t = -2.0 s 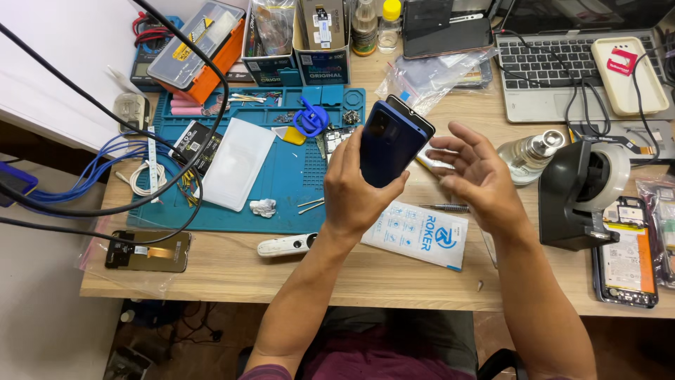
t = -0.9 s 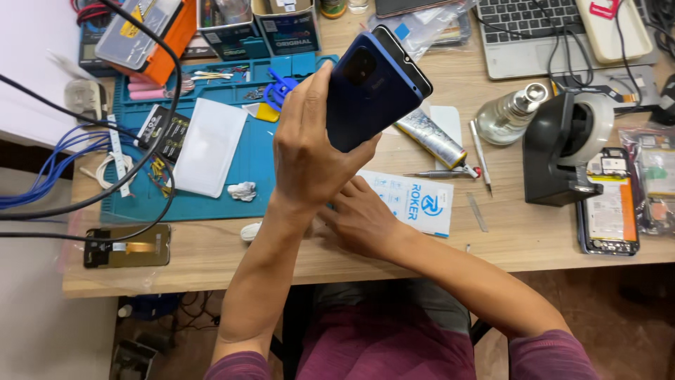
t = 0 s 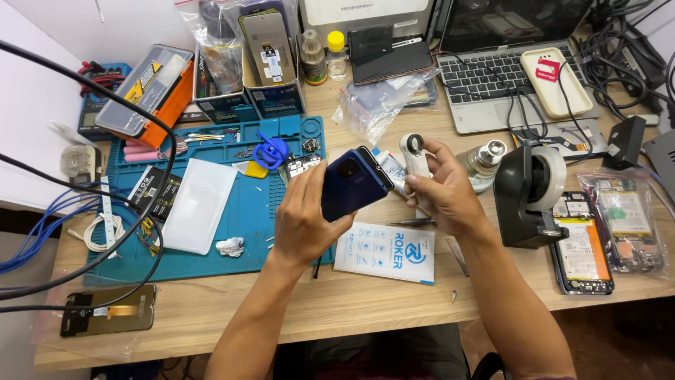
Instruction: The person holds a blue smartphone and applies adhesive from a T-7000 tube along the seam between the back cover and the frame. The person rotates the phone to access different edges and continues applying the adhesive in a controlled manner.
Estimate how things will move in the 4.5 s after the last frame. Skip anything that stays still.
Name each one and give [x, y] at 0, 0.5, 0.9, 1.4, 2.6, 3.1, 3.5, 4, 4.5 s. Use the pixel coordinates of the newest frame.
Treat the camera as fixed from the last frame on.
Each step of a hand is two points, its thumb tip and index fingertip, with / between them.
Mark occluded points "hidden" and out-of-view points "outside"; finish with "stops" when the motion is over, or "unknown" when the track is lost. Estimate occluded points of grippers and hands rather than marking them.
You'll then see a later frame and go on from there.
blue smartphone with loose screen: [353, 184] [355, 187] [356, 190] [362, 196] [367, 199] [358, 193] [353, 190] [354, 196] [353, 196]
white handheld magnifier with light: [418, 166] [419, 169] [415, 177] [409, 171] [403, 181] [401, 185] [398, 188] stops
left hand: [352, 210]/[327, 164] [351, 213]/[329, 167] [350, 216]/[330, 169] [356, 220]/[340, 175] [355, 220]/[345, 178] [348, 215]/[335, 174] [343, 216]/[329, 171] [340, 222]/[333, 177] [336, 221]/[332, 177]
right hand: [409, 183]/[414, 149] [421, 187]/[418, 171] [424, 180]/[408, 161] [420, 182]/[411, 171] [416, 182]/[404, 171] [413, 185]/[401, 176] [411, 188]/[399, 179] [410, 188]/[401, 185] [409, 191]/[403, 186]

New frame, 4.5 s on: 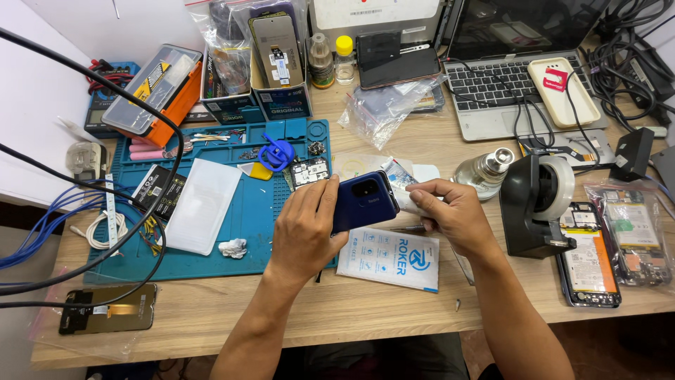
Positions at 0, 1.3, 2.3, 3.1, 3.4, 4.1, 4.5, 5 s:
blue smartphone with loose screen: [360, 202] [360, 205] [368, 212] [368, 213] [361, 207] [339, 211] [346, 212] [359, 214]
white handheld magnifier with light: [409, 199] [408, 200] [415, 201] [418, 204] [425, 167] [413, 148] [425, 157] [425, 157]
left hand: [341, 226]/[339, 182] [341, 226]/[340, 183] [345, 233]/[351, 190] [344, 233]/[351, 191] [344, 230]/[340, 184] [346, 238]/[353, 198] [356, 240]/[360, 200] [380, 251]/[371, 199]
right hand: [416, 198]/[410, 192] [417, 196]/[411, 195] [420, 197]/[405, 191] [420, 201]/[402, 194] [432, 182]/[433, 154] [421, 173]/[422, 142] [382, 200]/[389, 154] [365, 241]/[386, 157]

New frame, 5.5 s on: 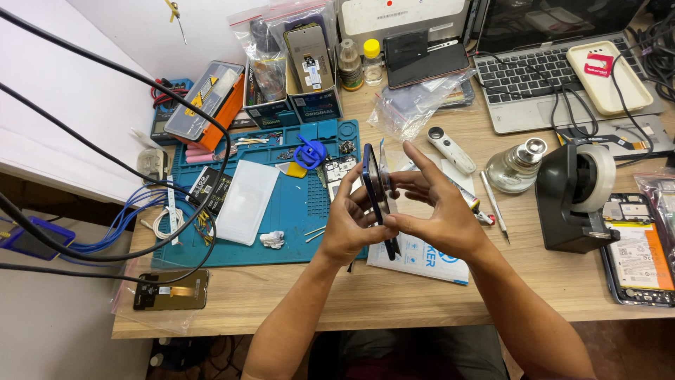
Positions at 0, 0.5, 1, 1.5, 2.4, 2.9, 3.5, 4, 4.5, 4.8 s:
blue smartphone with loose screen: [380, 202] [368, 207] [369, 206] [369, 206] [375, 210] [376, 211] [377, 211] [380, 212] [364, 201] [362, 198]
left hand: [401, 238]/[372, 171] [380, 252]/[377, 180] [382, 252]/[389, 210] [385, 251]/[393, 199] [390, 257]/[397, 206] [392, 256]/[399, 206] [397, 252]/[396, 192] [397, 241]/[394, 189] [357, 210]/[375, 175] [348, 208]/[374, 173]
right hand: [387, 228]/[407, 149] [395, 245]/[434, 149] [395, 251]/[445, 162] [392, 249]/[435, 161] [388, 248]/[423, 163] [388, 247]/[417, 164] [383, 244]/[401, 164] [385, 236]/[394, 164] [438, 185]/[430, 159] [439, 187]/[433, 161]

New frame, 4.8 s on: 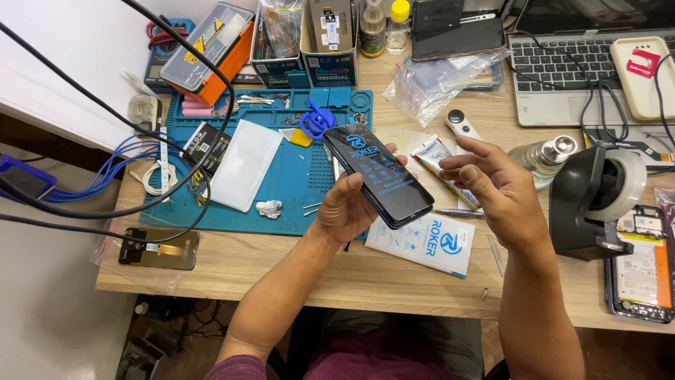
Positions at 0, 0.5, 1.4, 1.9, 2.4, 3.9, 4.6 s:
blue smartphone with loose screen: [378, 175] [374, 175] [398, 262] [394, 282] [437, 271] [399, 226] [405, 232]
left hand: [363, 185]/[394, 149] [359, 182]/[392, 147] [404, 303]/[412, 203] [391, 320]/[413, 244] [424, 210]/[420, 179] [328, 206]/[407, 179] [332, 211]/[408, 199]
right hand: [466, 174]/[461, 144] [464, 176]/[458, 147] [429, 277]/[406, 159] [435, 313]/[398, 194] [488, 311]/[445, 186] [439, 271]/[411, 170] [435, 282]/[382, 182]

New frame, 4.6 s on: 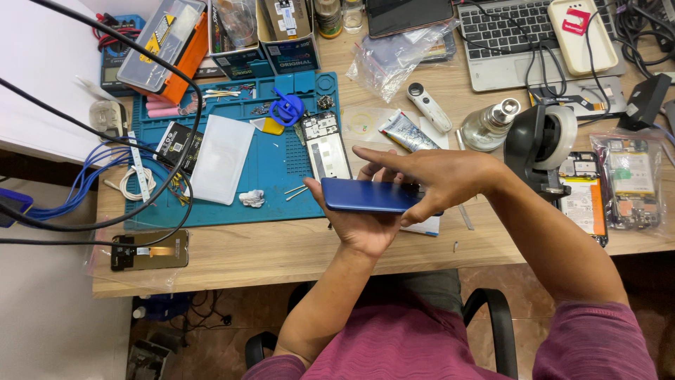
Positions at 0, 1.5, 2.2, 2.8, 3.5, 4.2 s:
blue smartphone with loose screen: [378, 197] [376, 195] [377, 197] [376, 195] [366, 192] [357, 189]
left hand: [310, 188]/[377, 167] [304, 185]/[374, 163] [310, 177]/[379, 160] [309, 179]/[379, 161] [305, 181]/[366, 165] [296, 180]/[356, 160]
right hand: [406, 236]/[351, 155] [400, 236]/[358, 160] [402, 232]/[360, 149] [403, 228]/[364, 146] [428, 126]/[428, 84] [426, 158]/[432, 126]

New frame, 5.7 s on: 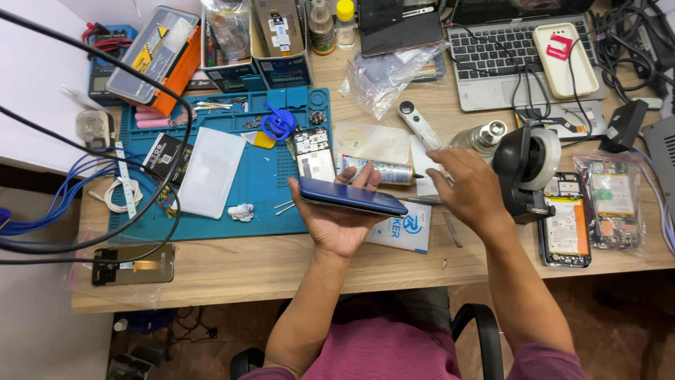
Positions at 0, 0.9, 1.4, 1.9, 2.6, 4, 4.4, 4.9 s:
blue smartphone with loose screen: [352, 198] [327, 203] [338, 202] [331, 204] [328, 204] stops
yellow T-7000 adhesive tube: [378, 171] [472, 151] [453, 229] [409, 234] [403, 233] [404, 234] [404, 234] [410, 232]
left hand: [296, 186]/[352, 174] [272, 199]/[325, 180] [294, 204]/[338, 181] [292, 210]/[334, 184] [288, 211]/[330, 183] [282, 213]/[326, 184] stops
right hand: [430, 176]/[430, 161] [482, 177]/[487, 121] [528, 224]/[472, 203] [477, 240]/[430, 215] [465, 240]/[425, 212] [465, 232]/[428, 213] [464, 230]/[429, 211] [469, 227]/[435, 210]

